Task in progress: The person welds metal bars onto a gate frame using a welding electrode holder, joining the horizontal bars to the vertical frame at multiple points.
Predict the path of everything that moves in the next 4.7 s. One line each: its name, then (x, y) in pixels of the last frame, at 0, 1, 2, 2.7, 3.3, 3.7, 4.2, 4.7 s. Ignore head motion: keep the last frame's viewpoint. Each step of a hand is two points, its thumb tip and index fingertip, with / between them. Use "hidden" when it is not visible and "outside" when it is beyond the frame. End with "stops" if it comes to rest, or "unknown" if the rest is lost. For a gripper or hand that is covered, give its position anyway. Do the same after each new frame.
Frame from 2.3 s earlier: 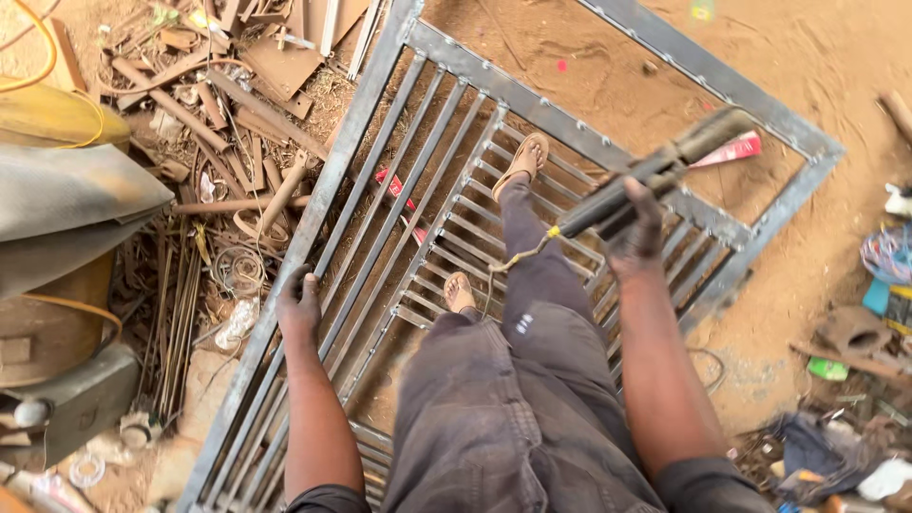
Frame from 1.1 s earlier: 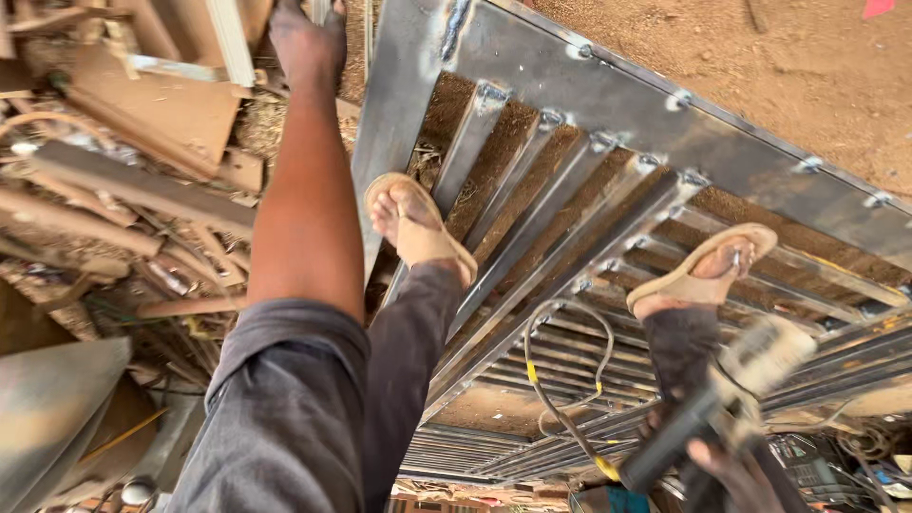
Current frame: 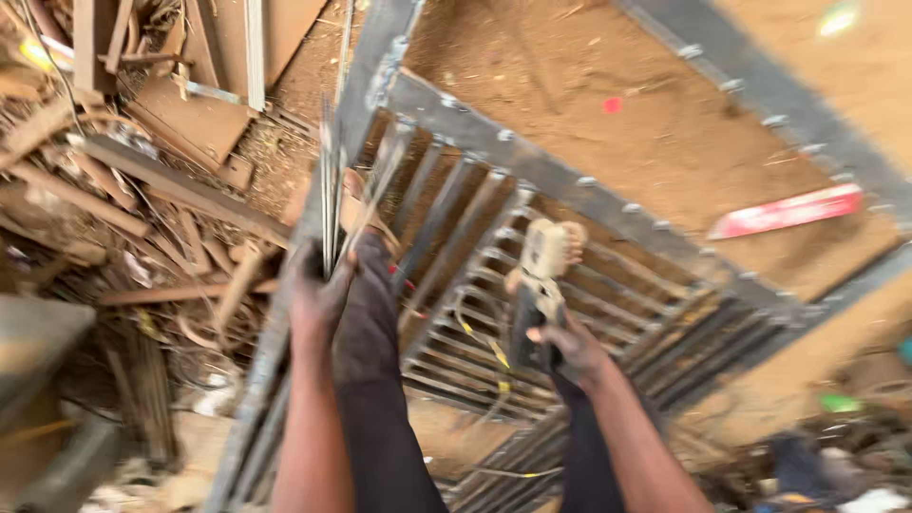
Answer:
welding electrode holder: (539, 285) outside outside outside outside (316, 488) stops
bundle of welding rods: (332, 200) outside outside outside outside (356, 474) (340, 462) (345, 461)
single welding electrode: hidden hidden hidden hidden outside (314, 486) stops
welding cable with yellow tape: (499, 356) outside outside outside outside outside outside (402, 510)
left hand: (353, 257)/(345, 249) outside outside outside outside (345, 482)/(345, 472) (340, 470)/(340, 465) (344, 469)/(342, 463)
right hand: (534, 338)/(523, 301) outside outside outside outside (331, 491)/(314, 488) (334, 484)/(318, 486) (332, 483)/(319, 481)

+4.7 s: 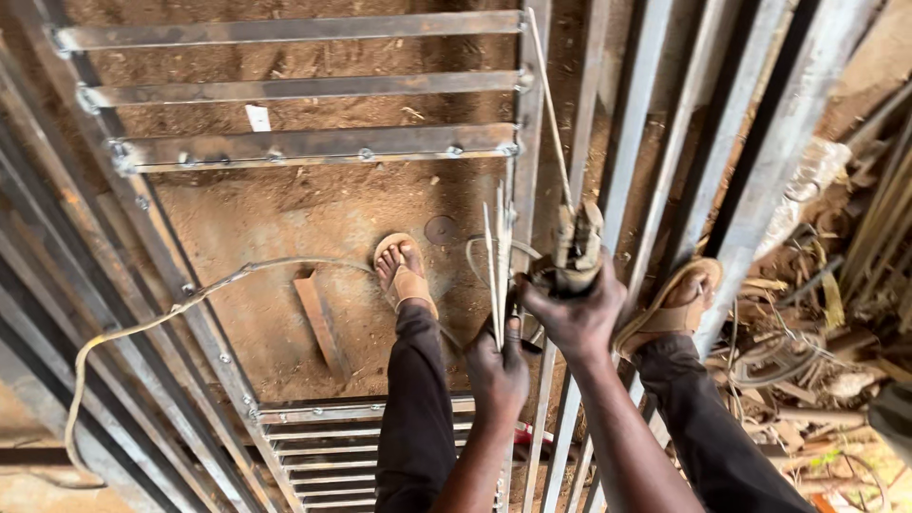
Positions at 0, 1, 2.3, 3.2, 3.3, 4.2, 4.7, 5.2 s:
welding electrode holder: (576, 249) (566, 244) (618, 263) (555, 244) stops
bundle of welding rods: (500, 271) (510, 272) (556, 320) (510, 271) stops
single welding electrode: (550, 108) (544, 130) (595, 107) (541, 139) (537, 118) (538, 126) (539, 138) (538, 133)
left hand: (513, 321)/(521, 322) (515, 321)/(519, 328) (535, 340)/(539, 306) (517, 320)/(520, 312) stops
right hand: (529, 274)/(566, 243) (523, 272)/(558, 244) (596, 258)/(607, 249) (520, 271)/(554, 249) stops

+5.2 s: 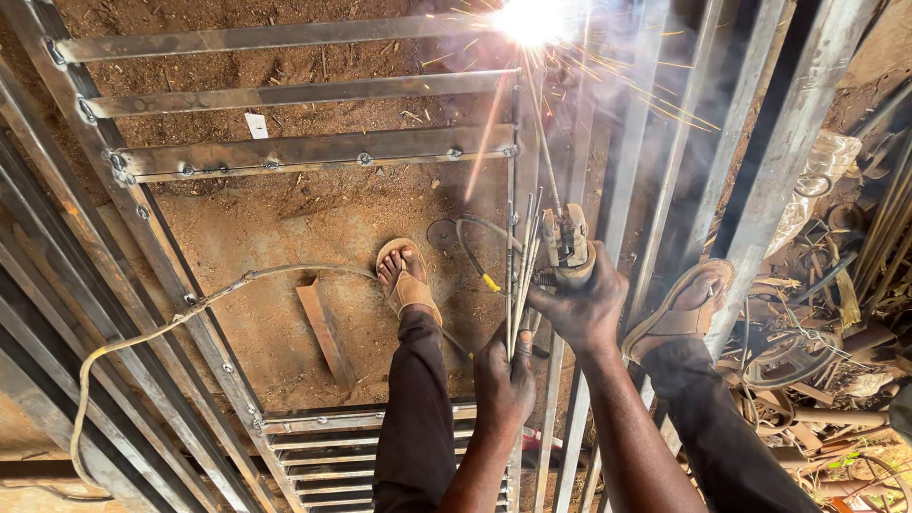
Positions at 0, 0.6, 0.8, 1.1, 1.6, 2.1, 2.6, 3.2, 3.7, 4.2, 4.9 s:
welding electrode holder: (569, 247) (570, 245) (577, 258) (582, 286) stops
bundle of welding rods: (522, 278) (522, 277) (528, 282) (545, 321) (544, 320) (548, 319) (551, 319) stops
single welding electrode: (543, 131) (542, 132) (549, 120) (545, 160) (543, 168) (545, 171) (549, 174) (547, 169) (548, 173) stops
left hand: (529, 327)/(532, 318) (529, 328)/(531, 322) (532, 335)/(533, 339) (533, 361)/(537, 359) (534, 359)/(537, 347) (536, 357)/(533, 334) (539, 358)/(536, 336) (539, 363)/(540, 339) (540, 359)/(536, 330) stops
right hand: (528, 277)/(562, 251) (530, 274)/(563, 248) (536, 281)/(572, 252) (534, 314)/(571, 286) (529, 311)/(567, 288) (532, 312)/(569, 289) (532, 311)/(570, 285) stops

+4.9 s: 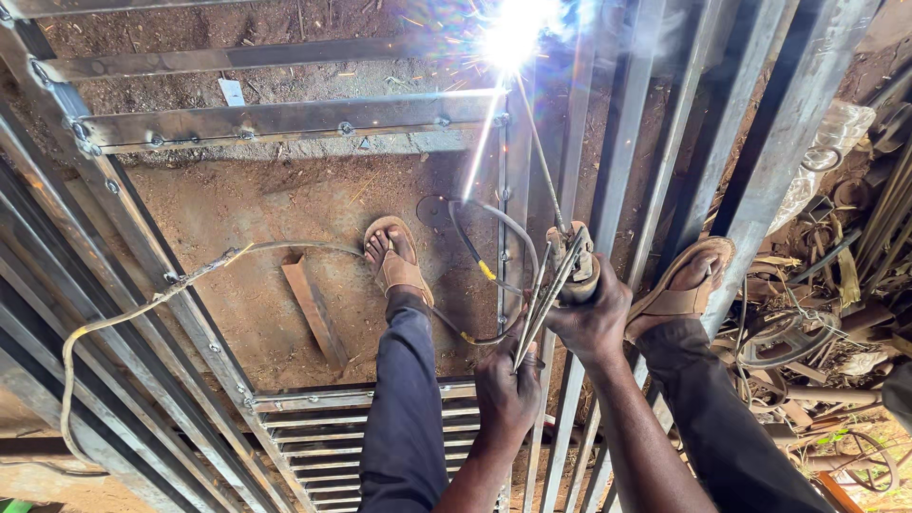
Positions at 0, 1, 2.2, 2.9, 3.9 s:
welding electrode holder: (576, 264) (572, 261) (565, 300) (565, 295) (567, 291)
bundle of welding rods: (546, 299) (541, 295) (537, 336) (539, 329) (540, 325)
single welding electrode: (539, 150) (542, 160) (530, 191) (529, 182) (529, 178)
left hand: (531, 340)/(527, 310) (528, 338)/(528, 334) (518, 360)/(514, 334) (517, 357)/(514, 327) (521, 355)/(517, 327)
right hand: (526, 293)/(567, 265) (526, 292)/(566, 260) (520, 326)/(559, 293) (520, 321)/(556, 290) (519, 318)/(557, 288)

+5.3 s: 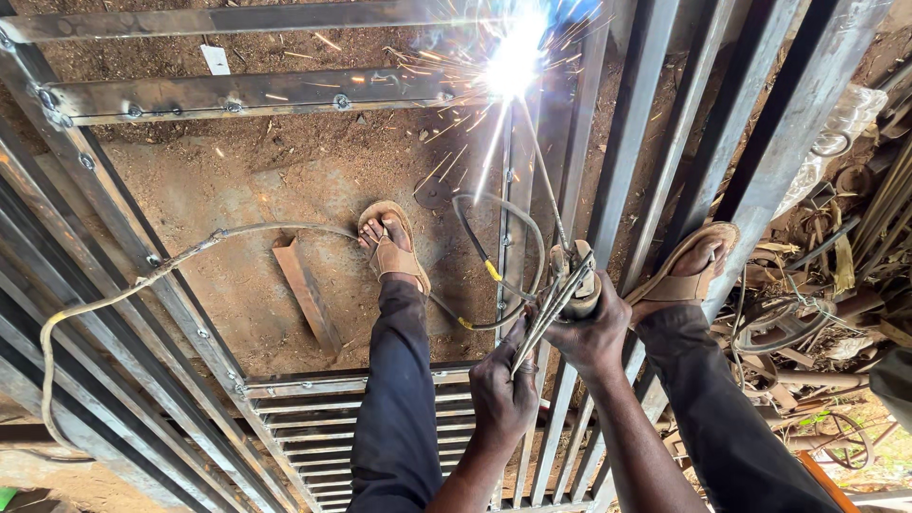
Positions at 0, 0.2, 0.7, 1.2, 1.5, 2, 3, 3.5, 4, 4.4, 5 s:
bundle of welding rods: (549, 313) (549, 318) (547, 328) (547, 322) (543, 318) (540, 311) (538, 306) (540, 312) (539, 310) (537, 303) (538, 298)

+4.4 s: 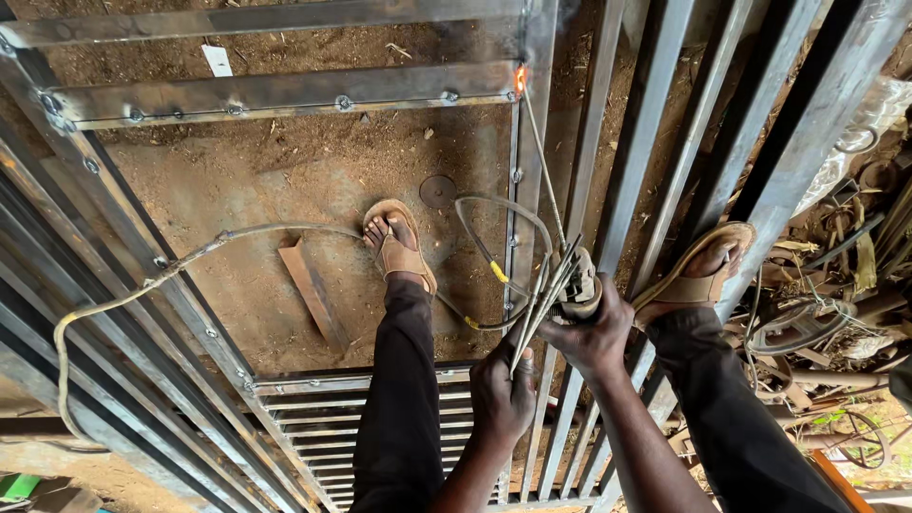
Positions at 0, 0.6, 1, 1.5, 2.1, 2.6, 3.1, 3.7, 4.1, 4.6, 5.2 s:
single welding electrode: (544, 167) (544, 157) (548, 176) (544, 166) (543, 160) (547, 162) (545, 172) (553, 191) (543, 159) (548, 172) (544, 166)

